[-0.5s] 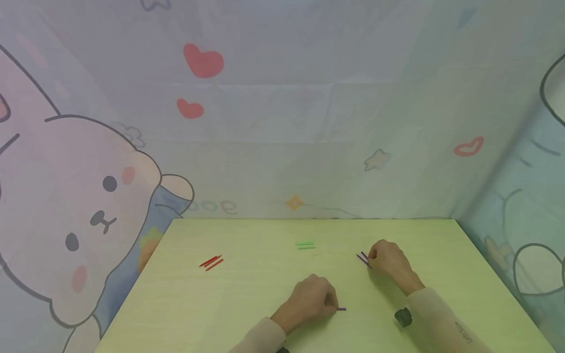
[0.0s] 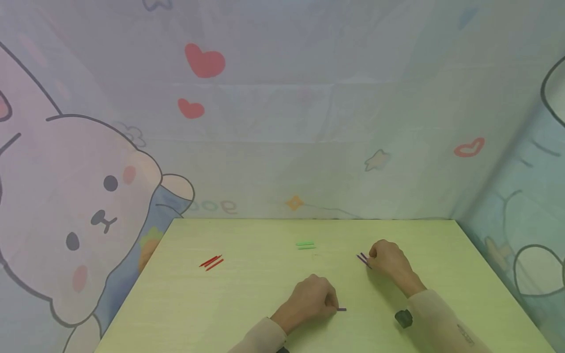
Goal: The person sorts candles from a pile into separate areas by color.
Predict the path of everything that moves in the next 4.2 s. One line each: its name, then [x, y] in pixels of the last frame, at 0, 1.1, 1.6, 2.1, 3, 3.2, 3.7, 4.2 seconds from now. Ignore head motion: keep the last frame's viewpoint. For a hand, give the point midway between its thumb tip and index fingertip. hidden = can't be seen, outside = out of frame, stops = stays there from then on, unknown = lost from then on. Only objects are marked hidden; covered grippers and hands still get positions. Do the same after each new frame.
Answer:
purple candle: [337, 310] [338, 309] [337, 309] [333, 296] [339, 264] [342, 261] [348, 256] [354, 257]
left hand: [329, 300] [329, 300] [329, 300] [327, 289] [334, 259] [337, 256] [344, 252] [350, 253]
right hand: [363, 255] [355, 292] [356, 304] stops

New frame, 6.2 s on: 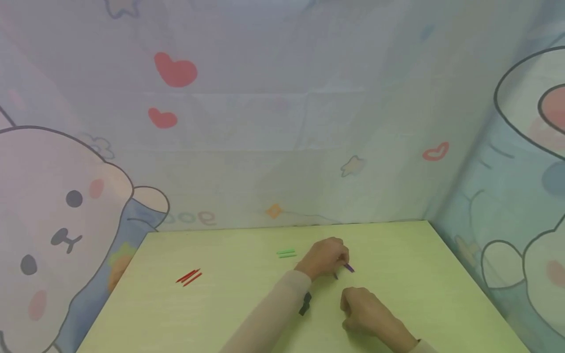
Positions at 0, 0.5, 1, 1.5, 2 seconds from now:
purple candle: [334, 272] [324, 274] [323, 273] [331, 275] [346, 270]
left hand: [339, 257] [334, 256] [316, 261] [325, 266] [340, 262]

